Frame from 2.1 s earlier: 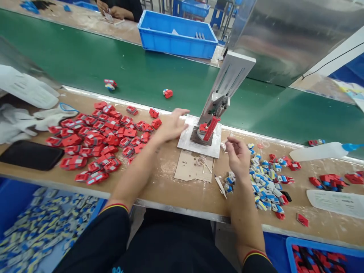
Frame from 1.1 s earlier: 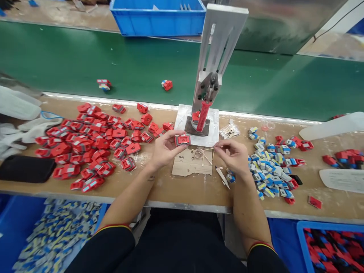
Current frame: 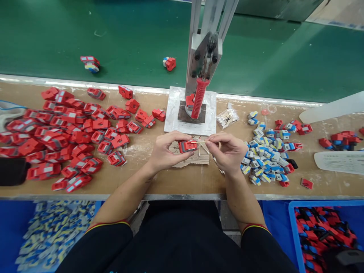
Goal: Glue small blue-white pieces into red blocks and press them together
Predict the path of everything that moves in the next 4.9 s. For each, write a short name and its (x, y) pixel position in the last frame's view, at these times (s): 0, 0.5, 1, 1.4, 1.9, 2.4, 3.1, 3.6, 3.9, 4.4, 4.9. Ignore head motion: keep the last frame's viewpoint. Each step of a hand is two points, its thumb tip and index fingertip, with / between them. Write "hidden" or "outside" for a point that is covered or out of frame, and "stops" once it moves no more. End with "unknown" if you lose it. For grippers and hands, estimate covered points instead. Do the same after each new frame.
red toy cab block: (188, 146) (184, 141) (178, 136) (183, 139) (182, 138) (185, 141) (183, 141) (184, 142) (180, 139) (174, 135) (181, 135)
thin wooden glue stick: (199, 142) (214, 137) (197, 143) (203, 140) (203, 140) (194, 143) (197, 142) (211, 137) (208, 142) (204, 148) (204, 148)
left hand: (195, 152)/(192, 141) (190, 148)/(187, 137) (183, 140)/(181, 130) (188, 143)/(189, 137) (186, 141)/(187, 135) (189, 144)/(191, 139) (187, 143)/(189, 137) (190, 146)/(189, 138) (184, 147)/(182, 135) (176, 140)/(175, 127) (186, 143)/(185, 129)
right hand: (205, 140)/(207, 143) (219, 137)/(220, 140) (201, 142)/(200, 147) (204, 139)/(207, 142) (205, 139)/(207, 143) (198, 142)/(201, 145) (201, 141)/(203, 144) (215, 137)/(218, 140) (194, 147)/(193, 148) (233, 160)/(227, 154) (244, 138)/(236, 120)

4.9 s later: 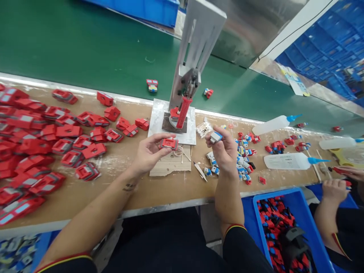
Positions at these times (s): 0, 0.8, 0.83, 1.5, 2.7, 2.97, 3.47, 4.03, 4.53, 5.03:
red toy cab block: (168, 143) (170, 145) (170, 146) (170, 145) (179, 156) (176, 156) (178, 157) (178, 156) (146, 127) (157, 126)
small blue-white piece: (215, 137) (178, 149) (177, 149) (180, 149) (181, 168) (177, 167) (178, 168) (177, 167) (146, 139) hidden
red press lever handle: (183, 112) (183, 112) (183, 112) (183, 112) (183, 112) (183, 112) (183, 112) (183, 112) (183, 112) (212, 83)
left hand: (173, 150)/(171, 138) (175, 152)/(175, 138) (175, 152)/(175, 138) (173, 150)/(172, 140) (179, 184)/(176, 155) (177, 173)/(179, 147) (177, 181)/(178, 149) (176, 178)/(175, 150) (148, 146)/(145, 122) unknown
right hand: (219, 145)/(212, 131) (178, 152)/(177, 145) (178, 152)/(175, 145) (176, 150)/(180, 146) (183, 175)/(180, 146) (180, 173)/(178, 148) (175, 180)/(175, 151) (172, 176)/(173, 152) (187, 142)/(187, 133) (226, 144)/(202, 100)

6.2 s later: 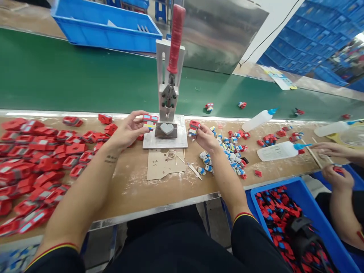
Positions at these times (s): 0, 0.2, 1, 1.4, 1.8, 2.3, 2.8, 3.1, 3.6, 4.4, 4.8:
red toy cab block: (150, 119) (153, 120) (160, 120) (168, 123) (165, 121) stops
red toy cab block: (135, 134) (135, 134) (135, 134) (135, 134) (135, 134) (135, 134) (135, 134) (135, 134) (135, 134) (127, 123) (148, 142)
assembled red and blue-white toy: (194, 128) (205, 129) (193, 111) (212, 115) stops
red press lever handle: (176, 39) (176, 39) (176, 39) (178, 38) (164, 108) (170, 122) (164, 121) (162, 122) (167, 119) stops
left hand: (151, 130)/(149, 116) (157, 130)/(150, 116) (162, 129)/(166, 118) (168, 130)/(169, 118) (168, 129)/(168, 119) (168, 128)/(168, 118) (168, 127)/(168, 118) (168, 127)/(168, 118) (167, 128)/(169, 119) (135, 124)/(132, 118) (153, 146)/(151, 137)
right hand: (195, 130)/(191, 123) (203, 129)/(197, 120) (193, 110)/(190, 103) (187, 36)/(191, 13) (155, 109)/(148, 96) (176, 128)/(172, 117) (161, 121)/(162, 116) (156, 119)/(162, 121) (155, 119)/(166, 126) (172, 153)/(171, 155) (166, 155)/(169, 157)

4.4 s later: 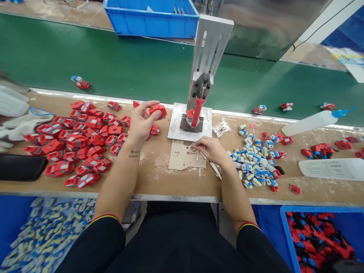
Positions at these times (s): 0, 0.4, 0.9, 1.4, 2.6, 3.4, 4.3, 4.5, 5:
red toy cab block: (158, 111) (175, 133) (178, 140) (182, 155) (180, 154) (174, 148) (181, 155) stops
thin wooden glue stick: hidden hidden (210, 143) (191, 153) (192, 152) (196, 145) (186, 151) stops
left hand: (164, 113)/(163, 106) (179, 137)/(177, 127) (184, 142)/(177, 139) (183, 136)/(189, 155) (179, 134)/(186, 155) (171, 130)/(180, 146) (179, 134)/(187, 153) (178, 133)/(186, 152) (176, 132)/(185, 151)
right hand: (195, 147)/(194, 149) (189, 148)/(192, 150) (216, 137)/(223, 143) (196, 147)/(204, 153) (198, 148)/(205, 155) (196, 142)/(202, 147) (190, 149)/(196, 154) stops

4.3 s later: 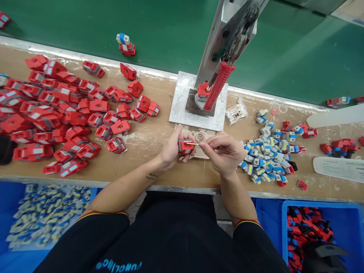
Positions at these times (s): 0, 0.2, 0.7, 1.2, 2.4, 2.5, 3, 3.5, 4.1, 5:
red toy cab block: (186, 146) (186, 146) (185, 145) (184, 143) (184, 139) (185, 140) (186, 142) (185, 141) (172, 125) (192, 138)
small blue-white piece: hidden hidden hidden hidden hidden hidden hidden hidden (268, 114) (227, 138)
thin wooden glue stick: (193, 143) (195, 142) (195, 141) (213, 139) (207, 142) (202, 145) (195, 146) (198, 144) (210, 144) (210, 144)
left hand: (184, 118)/(193, 145) (183, 116)/(192, 143) (181, 115)/(191, 141) (182, 112)/(192, 137) (178, 110)/(189, 134) (181, 113)/(191, 136) (181, 117)/(192, 138) (180, 116)/(190, 136) (163, 103)/(172, 120) (200, 152)/(194, 132)
right hand: (200, 142)/(207, 150) (200, 142)/(208, 151) (202, 142)/(208, 151) (214, 137)/(221, 141) (216, 140)/(222, 146) (211, 142)/(217, 147) (199, 144)/(208, 149) (202, 142)/(212, 147) (256, 116)/(255, 117) (222, 151)/(231, 132)

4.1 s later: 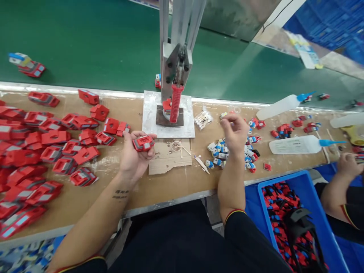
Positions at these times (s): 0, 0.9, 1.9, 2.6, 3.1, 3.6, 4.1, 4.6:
red toy cab block: (143, 143) (163, 150) (166, 150) (166, 161) (169, 163) (139, 131) (142, 131) (148, 134)
small blue-white piece: (224, 117) (191, 144) (174, 155) (170, 174) (170, 177) (125, 133) (129, 133) (137, 134)
red press lever handle: (175, 104) (175, 104) (175, 104) (175, 104) (175, 104) (175, 104) (183, 111) outside
left hand: (129, 123)/(143, 137) (173, 161)/(164, 144) (167, 159)/(171, 159) (170, 184)/(161, 151) (172, 188)/(165, 159) (108, 125)/(136, 124) (121, 123)/(140, 119) (132, 124)/(146, 121)
right hand: (215, 120)/(216, 121) (189, 156)/(194, 139) (169, 165)/(173, 156) (172, 180)/(173, 150) (173, 187)/(169, 155) (192, 134)/(184, 120) (196, 139)/(175, 123) (200, 79)/(198, 67)

